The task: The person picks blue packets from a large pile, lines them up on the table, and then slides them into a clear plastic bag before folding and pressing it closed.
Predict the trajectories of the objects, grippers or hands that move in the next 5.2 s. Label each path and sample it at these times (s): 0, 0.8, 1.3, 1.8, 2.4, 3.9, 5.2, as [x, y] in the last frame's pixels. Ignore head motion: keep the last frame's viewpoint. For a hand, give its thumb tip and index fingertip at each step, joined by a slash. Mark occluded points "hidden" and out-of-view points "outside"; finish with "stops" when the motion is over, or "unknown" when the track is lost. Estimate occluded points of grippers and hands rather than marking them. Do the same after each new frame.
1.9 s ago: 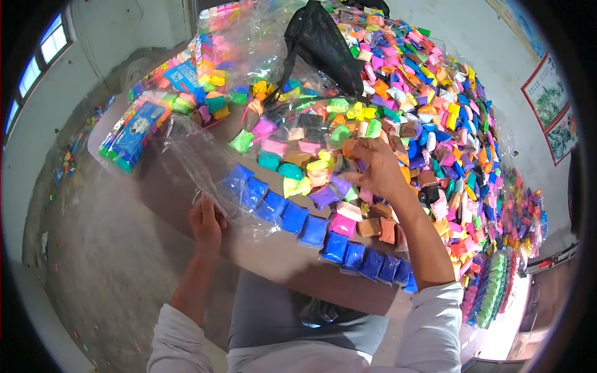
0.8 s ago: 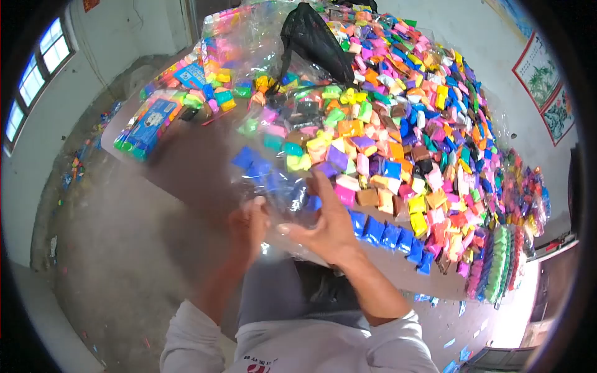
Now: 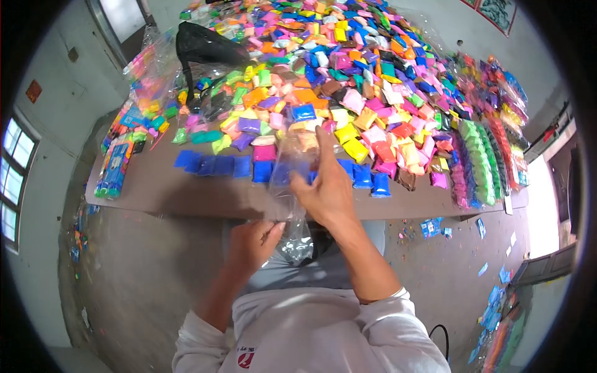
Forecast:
long clear plastic bag: [294, 196] [315, 198] [308, 206] [307, 216] [308, 211] [307, 208] [307, 200]
pair of blue packets: [371, 181] [371, 181] [371, 181] [371, 181] [371, 181] [371, 178] [312, 199]
left hand: [279, 226]/[273, 228] [263, 229]/[285, 234] [262, 219]/[265, 222] [247, 213]/[247, 215] [252, 205]/[250, 200] [251, 205]/[248, 204] [260, 199]/[260, 211]
right hand: [293, 174]/[325, 128] [356, 183]/[377, 158] [351, 198]/[362, 185] [353, 210]/[356, 205] [359, 217]/[362, 216] [370, 183]/[368, 166] [300, 190]/[315, 180]

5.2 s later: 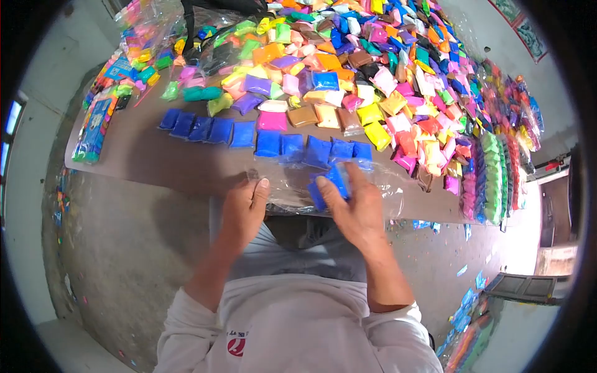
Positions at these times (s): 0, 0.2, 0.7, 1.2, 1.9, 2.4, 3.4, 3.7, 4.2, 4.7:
long clear plastic bag: [322, 189] [331, 186] [341, 195] [340, 184] [343, 187] [335, 188] [339, 185] [343, 186] [332, 186] [332, 189]
pair of blue packets: [327, 187] [305, 191] [294, 193] [287, 192] [289, 188] [281, 191] [277, 189] [275, 188] [280, 189] [281, 188]
left hand: [266, 182]/[263, 194] [267, 185]/[268, 191] [262, 185]/[262, 182] [262, 182]/[266, 187] [270, 187]/[270, 189] [266, 175]/[269, 186] [277, 179]/[267, 178] [283, 184]/[268, 184] [278, 182]/[268, 182] [277, 180]/[267, 182]
right hand: [322, 181]/[338, 170] [298, 184]/[316, 179] [288, 191]/[306, 179] [282, 187]/[302, 187] [279, 189]/[299, 176] [278, 205]/[289, 174] [273, 210]/[282, 179] [275, 207]/[282, 179] [377, 155]/[374, 151] [375, 164]/[373, 146]

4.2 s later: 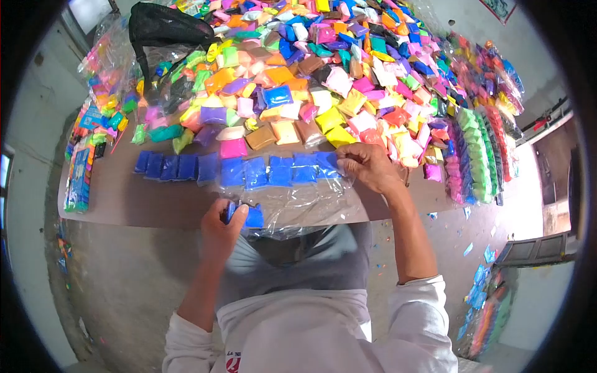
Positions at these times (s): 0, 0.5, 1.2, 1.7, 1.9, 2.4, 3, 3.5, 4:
long clear plastic bag: [298, 203] [299, 206] [295, 208] [298, 212] [299, 213] [289, 210] [309, 198] stops
pair of blue packets: [316, 166] [314, 167] [308, 164] [309, 166] [315, 164] [327, 206] [268, 198] [269, 216] [268, 217]
left hand: [244, 208]/[236, 210] [242, 207]/[235, 210] [242, 209]/[237, 209] [243, 208]/[235, 211] [243, 208]/[234, 211] [243, 204]/[236, 212] [240, 206]/[237, 210] [248, 208]/[239, 209] [259, 211]/[244, 204]
right hand: [341, 162]/[338, 158] [339, 172]/[334, 153] [318, 179]/[310, 149] [317, 181]/[295, 154] [323, 177]/[300, 153] [323, 209]/[314, 186] [261, 201]/[273, 187] [275, 233]/[272, 197] [282, 224]/[283, 207]

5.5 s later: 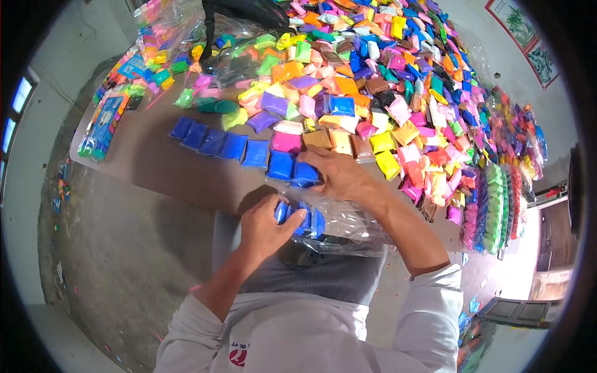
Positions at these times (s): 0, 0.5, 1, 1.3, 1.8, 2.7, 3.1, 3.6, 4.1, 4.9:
long clear plastic bag: [338, 224] [340, 226] [345, 218] [351, 219] [354, 192] [350, 192] [355, 188] [352, 186] [333, 183] [323, 192]
pair of blue packets: [287, 214] [287, 213] [288, 215] [290, 215] [302, 185] [298, 197] [295, 195] [295, 191] stops
pair of blue packets: [311, 221] [311, 221] [312, 221] [312, 220] [322, 186] [320, 196] [309, 197] [310, 193] [321, 192] [321, 192]
pair of blue packets: [305, 173] [303, 173] [384, 158] [339, 222] [340, 187] [342, 196] [322, 194] [324, 197] [342, 193] [342, 193]
left hand: [302, 213]/[287, 205] [302, 212]/[287, 204] [303, 212]/[286, 203] [304, 210]/[289, 204] [311, 174]/[299, 179] [295, 209]/[289, 190] [291, 206]/[287, 190] [278, 191]/[282, 189] [277, 190]/[283, 192] [277, 199]/[280, 197]
right hand: [312, 189]/[303, 157] [308, 193]/[295, 163] [384, 165]/[376, 142] [340, 225]/[339, 213] [351, 177]/[356, 170] [351, 206]/[360, 184] [317, 217]/[315, 169] [318, 208]/[312, 179] [333, 177]/[335, 157] [275, 168]/[269, 142]

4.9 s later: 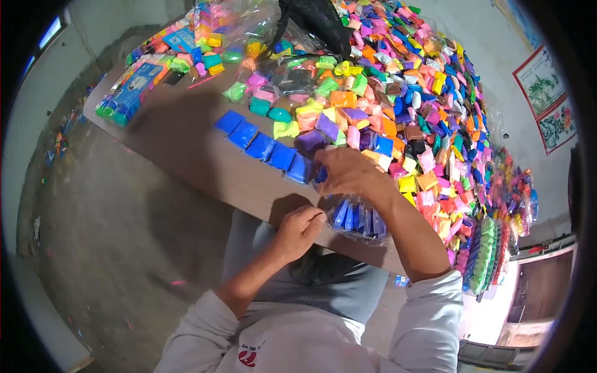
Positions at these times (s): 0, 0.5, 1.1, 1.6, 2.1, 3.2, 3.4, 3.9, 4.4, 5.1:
long clear plastic bag: [364, 220] [356, 221] [378, 221] [378, 220] [376, 220] [381, 221] [384, 222] stops
pair of blue packets: [310, 172] [296, 164] [406, 228] [395, 229] [393, 226] [397, 230] stops
left hand: [322, 219]/[322, 217] [324, 220]/[324, 217] [325, 213]/[322, 215] [324, 212]/[322, 215] [326, 214]/[323, 217] [327, 213]/[322, 213] [327, 209]/[324, 210] [348, 217]/[341, 206] [341, 217]/[331, 212] [342, 215]/[334, 211]
right hand: [323, 189]/[321, 162] [306, 181]/[305, 159] [408, 225]/[405, 213] [401, 220]/[398, 220] [396, 240]/[401, 212] [416, 229]/[413, 230] [422, 226]/[412, 230] [422, 236]/[418, 227] [413, 248]/[417, 239] [412, 251]/[417, 241]

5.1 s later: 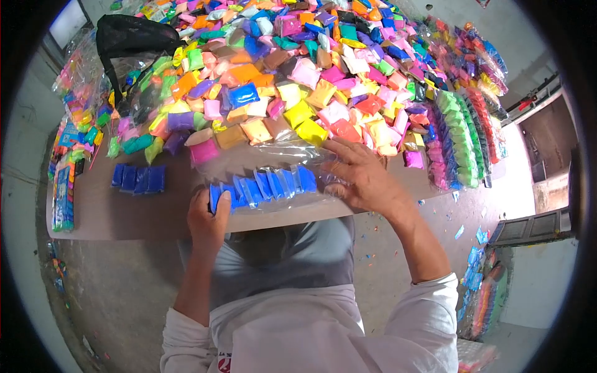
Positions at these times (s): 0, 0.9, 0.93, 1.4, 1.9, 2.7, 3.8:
long clear plastic bag: [278, 177] [278, 182] [279, 181] [276, 183] [277, 180] [260, 189] [283, 186]
right hand: [331, 189]/[332, 173] [303, 221]/[300, 215] [306, 221]/[304, 215] [337, 195]/[334, 179] [336, 153]/[337, 148] [286, 213]/[290, 192] [160, 206]/[154, 190]

